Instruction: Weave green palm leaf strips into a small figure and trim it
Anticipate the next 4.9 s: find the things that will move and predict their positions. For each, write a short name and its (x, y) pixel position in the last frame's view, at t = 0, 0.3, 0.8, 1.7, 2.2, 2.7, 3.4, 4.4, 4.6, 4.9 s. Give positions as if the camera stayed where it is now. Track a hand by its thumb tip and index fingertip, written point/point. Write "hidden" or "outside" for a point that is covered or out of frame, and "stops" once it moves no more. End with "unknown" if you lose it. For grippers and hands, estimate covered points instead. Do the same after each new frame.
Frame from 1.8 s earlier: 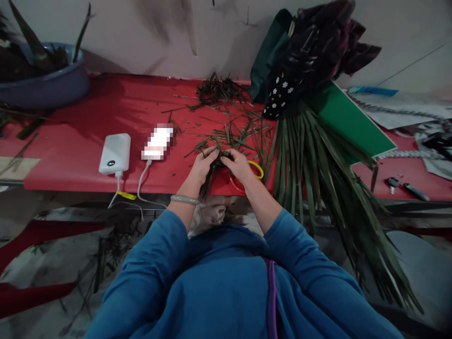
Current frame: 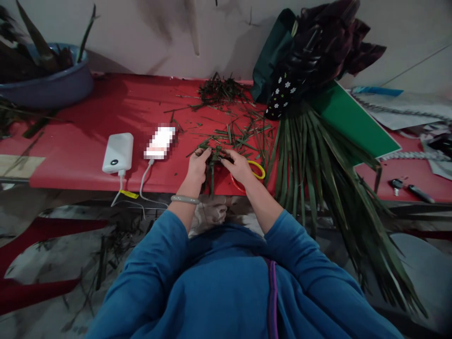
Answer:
woven palm leaf figure: (215, 156) (219, 156) (219, 156) (225, 154) stops
left hand: (213, 149)/(210, 152) (219, 154)/(217, 153) (221, 157)/(218, 157) (221, 157)/(220, 154) (221, 156)/(219, 151) (222, 158)/(222, 153) (221, 156)/(222, 152) (214, 149)/(211, 161) (214, 149)/(211, 160) (222, 155)/(220, 161)
right hand: (221, 160)/(220, 153) (223, 160)/(220, 162) (225, 159)/(222, 160) (233, 152)/(232, 149) (226, 156)/(224, 152) (227, 156)/(224, 157) (229, 155)/(226, 156) stops

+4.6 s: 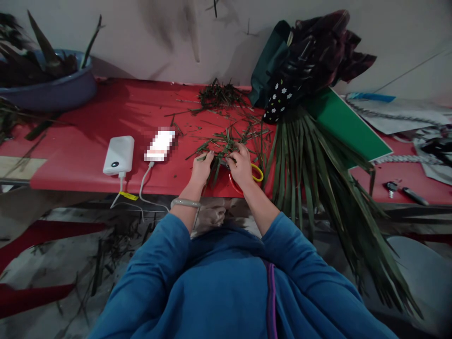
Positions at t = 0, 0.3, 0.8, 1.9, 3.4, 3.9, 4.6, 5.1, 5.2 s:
left hand: (214, 152)/(211, 163) (221, 157)/(219, 163) (217, 156)/(217, 159) (222, 160)/(224, 160) (219, 158)/(216, 162) (222, 157)/(219, 164) (221, 158)/(220, 155) (217, 157)/(217, 161) (215, 157)/(215, 161)
right hand: (228, 158)/(227, 160) (228, 157)/(227, 158) (234, 153)/(233, 152) (228, 155)/(228, 159) (225, 159)/(220, 159) (229, 157)/(226, 158) (226, 158)/(223, 157) (222, 161)/(221, 161) (222, 161)/(221, 162)

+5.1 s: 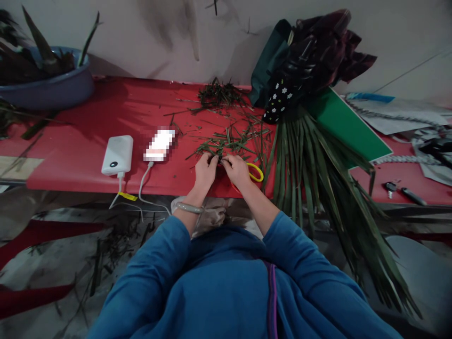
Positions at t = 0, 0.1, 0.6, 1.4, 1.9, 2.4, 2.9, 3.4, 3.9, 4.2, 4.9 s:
woven palm leaf figure: (219, 155) (219, 156) (214, 156) (217, 158) (219, 158) (219, 160) (219, 160) (218, 159) (217, 161) (222, 166) (224, 168)
left hand: (217, 157)/(217, 161) (215, 157)/(215, 161) (211, 156)/(212, 160) (215, 160)/(215, 157) (219, 160)/(218, 157) (219, 161)/(218, 162) (218, 160)/(217, 161) (218, 160)/(218, 160) (215, 158)/(215, 158) (220, 163)/(219, 165) (224, 173)/(224, 165)
right hand: (222, 161)/(221, 161) (222, 162)/(221, 162) (220, 162)/(220, 164) (221, 163)/(217, 162) (224, 158)/(221, 164) (223, 159)/(221, 164) (222, 160)/(220, 164) (221, 161)/(221, 166) (222, 167)/(217, 164) (225, 175)/(222, 172) (230, 174)/(226, 175)

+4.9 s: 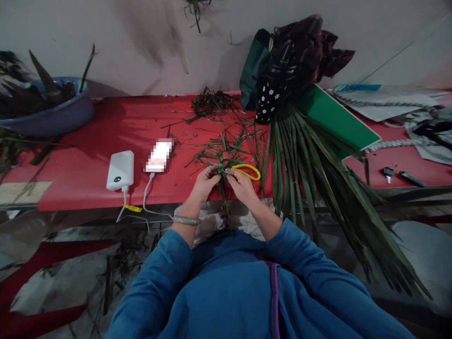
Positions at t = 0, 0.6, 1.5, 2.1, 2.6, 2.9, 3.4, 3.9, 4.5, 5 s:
left hand: (222, 177)/(221, 168) (220, 173)/(221, 167) (223, 174)/(224, 171) (222, 180)/(227, 175) (226, 178)/(227, 177) (225, 178)/(227, 176) (222, 174)/(223, 174) (222, 177)/(223, 176) (223, 175)/(223, 175) (223, 173)/(225, 171)

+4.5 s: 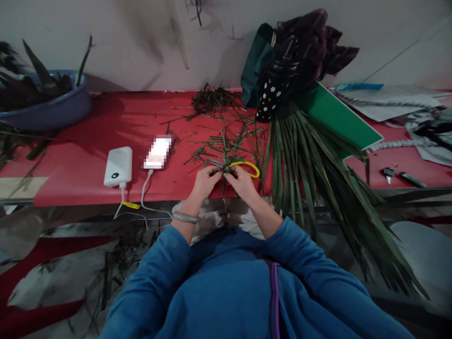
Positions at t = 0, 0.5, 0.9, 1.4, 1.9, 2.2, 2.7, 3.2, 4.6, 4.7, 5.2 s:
left hand: (222, 173)/(223, 173) (223, 170)/(225, 168) (225, 174)/(227, 173) (220, 169)/(220, 171) (221, 170)/(221, 170) (220, 168)/(220, 169) (221, 173)/(220, 166) (216, 166)/(217, 162) (213, 166)/(212, 166) (212, 165)/(211, 167) (214, 166)/(212, 161)

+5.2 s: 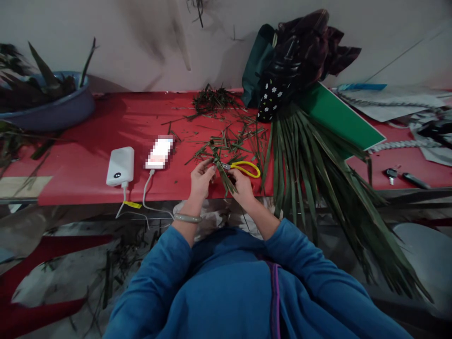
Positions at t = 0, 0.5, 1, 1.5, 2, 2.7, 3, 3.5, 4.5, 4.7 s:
woven palm leaf figure: (220, 168) (208, 168) (223, 165) stops
left hand: (215, 166)/(213, 161) (212, 165)/(214, 167) (222, 165)/(221, 171) (219, 165)/(220, 170) (220, 165)/(220, 170) (223, 172)/(226, 168) (224, 174)/(225, 169) (225, 176)/(227, 171) (221, 167)/(222, 172) (220, 166)/(221, 172)
right hand: (225, 180)/(223, 175) (224, 176)/(220, 173) (229, 170)/(227, 169) (226, 174)/(225, 174) (227, 174)/(226, 177) (226, 175)/(224, 171) (227, 173)/(224, 172) stops

